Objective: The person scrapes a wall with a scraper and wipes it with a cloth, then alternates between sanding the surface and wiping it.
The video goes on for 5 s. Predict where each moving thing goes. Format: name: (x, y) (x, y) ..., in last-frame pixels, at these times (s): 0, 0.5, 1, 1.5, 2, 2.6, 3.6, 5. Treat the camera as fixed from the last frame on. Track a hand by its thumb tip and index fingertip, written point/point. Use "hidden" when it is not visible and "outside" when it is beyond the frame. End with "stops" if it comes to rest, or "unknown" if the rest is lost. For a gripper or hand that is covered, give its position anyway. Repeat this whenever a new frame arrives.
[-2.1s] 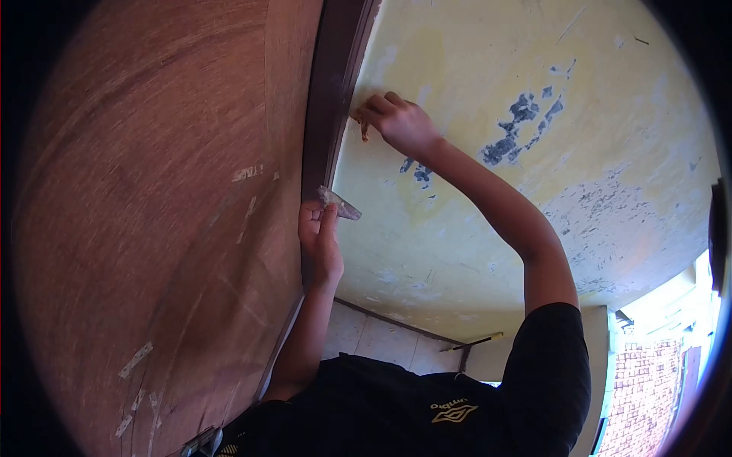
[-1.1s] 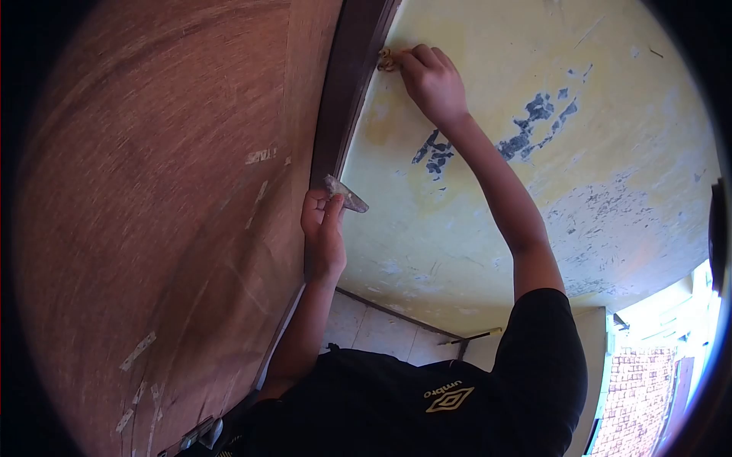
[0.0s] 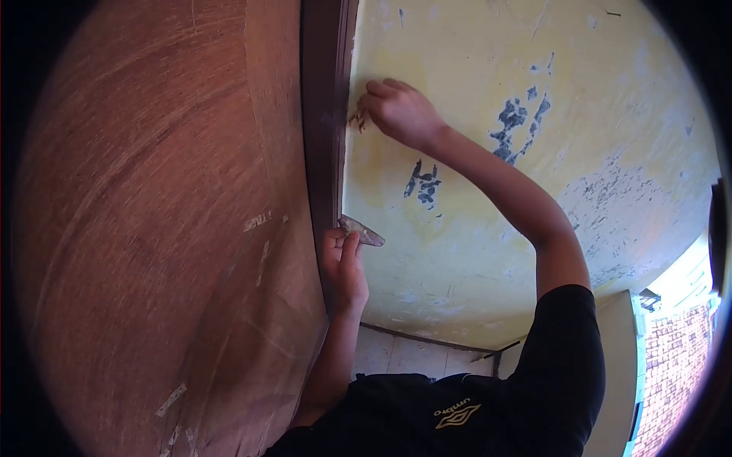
small orange cloth: (359, 118) (382, 48) outside outside outside outside (567, 386) (643, 360)
folded gray-brown sandpaper: (360, 232) (375, 172) (378, 165) (378, 139) (373, 143) (403, 200) (491, 341) (538, 329)
left hand: (352, 235)/(350, 231) (368, 173)/(363, 171) (374, 168)/(368, 165) (374, 143)/(368, 140) (367, 145)/(362, 143) (396, 202)/(393, 200) (489, 334)/(490, 331) (531, 319)/(536, 319)
right hand: (375, 111)/(372, 108) (392, 30)/(379, 24) outside outside outside outside (569, 386)/(569, 390) (605, 349)/(608, 347)

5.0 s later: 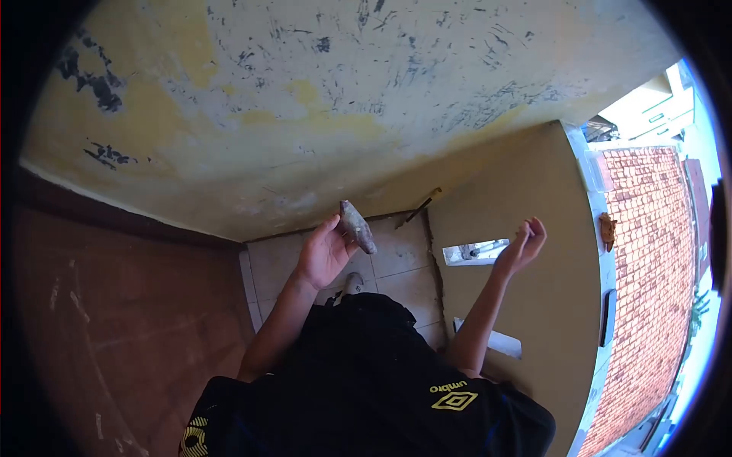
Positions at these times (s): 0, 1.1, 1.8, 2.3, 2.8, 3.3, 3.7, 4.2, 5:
folded gray-brown sandpaper: (357, 227) (174, 277) (62, 178) (43, 143) (47, 137) (58, 146) (45, 139) (42, 146) (62, 157)
left hand: (333, 217)/(349, 210) (179, 278)/(180, 273) (109, 244)/(113, 243) (88, 211)/(82, 204) (104, 196)/(78, 179) unknown
right hand: (526, 225)/(533, 219) (172, 280)/(191, 279) (72, 197)/(61, 183) (53, 149)/(47, 153) (57, 143)/(50, 145) (67, 151)/(60, 151) (54, 142)/(45, 142) (49, 147)/(43, 146) (68, 161)/(64, 161)

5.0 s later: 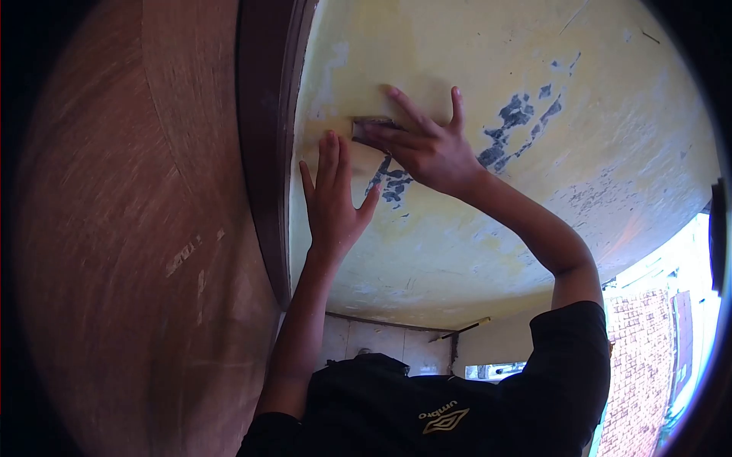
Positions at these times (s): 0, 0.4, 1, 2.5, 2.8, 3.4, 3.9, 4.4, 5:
folded gray-brown sandpaper: (375, 130) (386, 95) (388, 125) (395, 140) (396, 130) (399, 118) (409, 88) (410, 84) (399, 112)
left hand: (377, 186)/(342, 136) (381, 186)/(341, 138) (405, 181)/(388, 126) (435, 203)/(384, 143) (433, 197)/(383, 131) (443, 192)/(386, 116) (458, 170)/(398, 85) (454, 166)/(397, 88) (443, 182)/(385, 120)
right hand: (386, 146)/(371, 135) (402, 118)/(382, 107) (400, 160)/(390, 138) (426, 43)/(410, 17) (419, 62)/(401, 37) (421, 65)/(404, 42) (411, 69)/(398, 50) (418, 56)/(401, 42) (416, 62)/(403, 45)

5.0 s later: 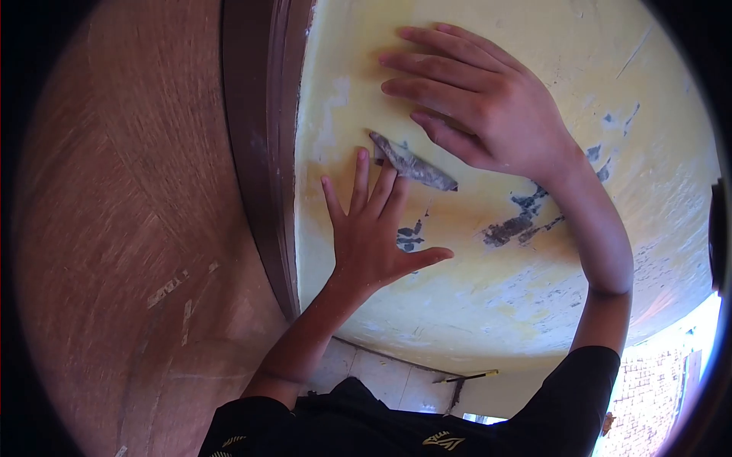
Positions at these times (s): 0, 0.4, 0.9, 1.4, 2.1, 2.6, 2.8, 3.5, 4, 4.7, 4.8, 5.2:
folded gray-brown sandpaper: (412, 165) (415, 162) (410, 169) (405, 196) (400, 197) (381, 216) (352, 229) (332, 235) (372, 179) (381, 156) (379, 182) (373, 144)
left hand: (452, 256)/(396, 171) (449, 250)/(396, 171) (442, 248)/(394, 181) (434, 239)/(395, 202) (410, 205)/(387, 191) (381, 232)/(382, 221) (350, 241)/(334, 221) (332, 241)/(322, 195) (375, 199)/(375, 180) (379, 186)/(392, 168) (371, 190)/(387, 174) (363, 166)/(385, 151)
right hand: (426, 109)/(410, 85) (424, 109)/(406, 78) (422, 108)/(405, 77) (423, 112)/(413, 83) (431, 112)/(419, 86) (432, 116)/(423, 87) (433, 116)/(422, 87) (428, 116)/(421, 90) (434, 118)/(428, 94) (431, 117)/(428, 93) (434, 115)/(432, 89) (431, 125)/(424, 95)

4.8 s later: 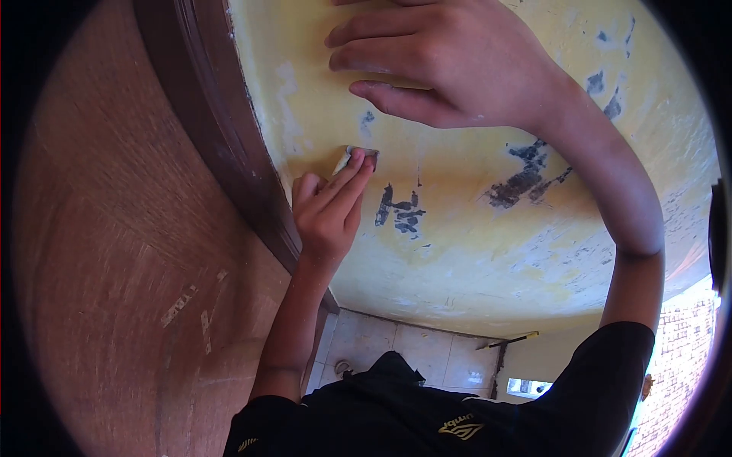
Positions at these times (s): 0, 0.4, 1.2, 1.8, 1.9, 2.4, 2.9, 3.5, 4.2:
folded gray-brown sandpaper: (357, 160) (338, 123) (377, 155) (380, 147) (340, 132) (372, 150) (320, 114) (318, 117) (380, 164)
left hand: (352, 170)/(362, 150) (333, 148)/(350, 127) (360, 166)/(375, 151) (346, 155)/(362, 136) (362, 172)/(382, 158) (364, 171)/(381, 156) (341, 148)/(360, 130) (313, 135)/(325, 112) (349, 171)/(367, 151)
right hand: (371, 75)/(362, 47) (369, 87)/(354, 56) (384, 92)/(376, 61) (380, 95)/(367, 62) (375, 90)/(363, 57) (380, 96)/(365, 63) (405, 81)/(377, 61) (404, 102)/(376, 79) (412, 105)/(380, 84)

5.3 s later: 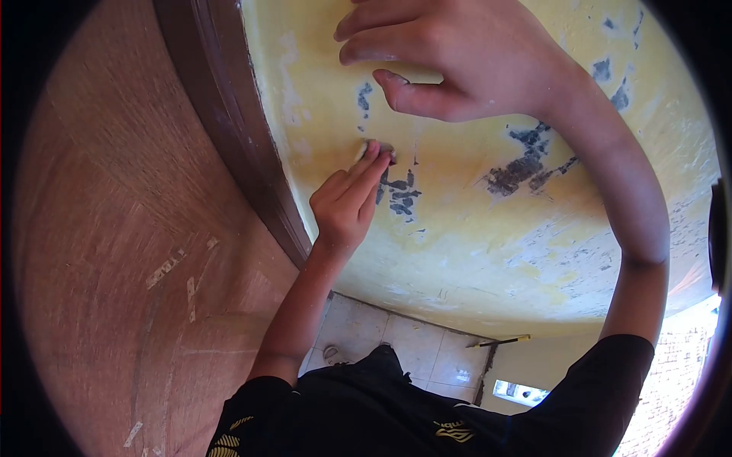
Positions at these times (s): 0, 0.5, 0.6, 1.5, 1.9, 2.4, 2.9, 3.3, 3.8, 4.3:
folded gray-brown sandpaper: (377, 153) (363, 129) (363, 137) (321, 190) (331, 203) (327, 217) (359, 268) (360, 302) (355, 286) (341, 300)
left hand: (371, 170)/(380, 151) (360, 146)/(366, 128) (362, 149)/(368, 129) (295, 183)/(308, 146) (300, 194)/(313, 158) (289, 200)/(295, 175) (369, 257)/(377, 242) (368, 303)/(381, 295) (314, 275)/(326, 249) (324, 301)/(322, 300)
right hand: (400, 75)/(383, 46) (395, 76)/(381, 48) (399, 75)/(388, 49) (343, 194)/(327, 161) (331, 204)/(308, 168) (353, 228)/(317, 195) (389, 249)/(360, 239) (407, 263)/(360, 287) (382, 273)/(349, 279) (371, 294)/(342, 285)

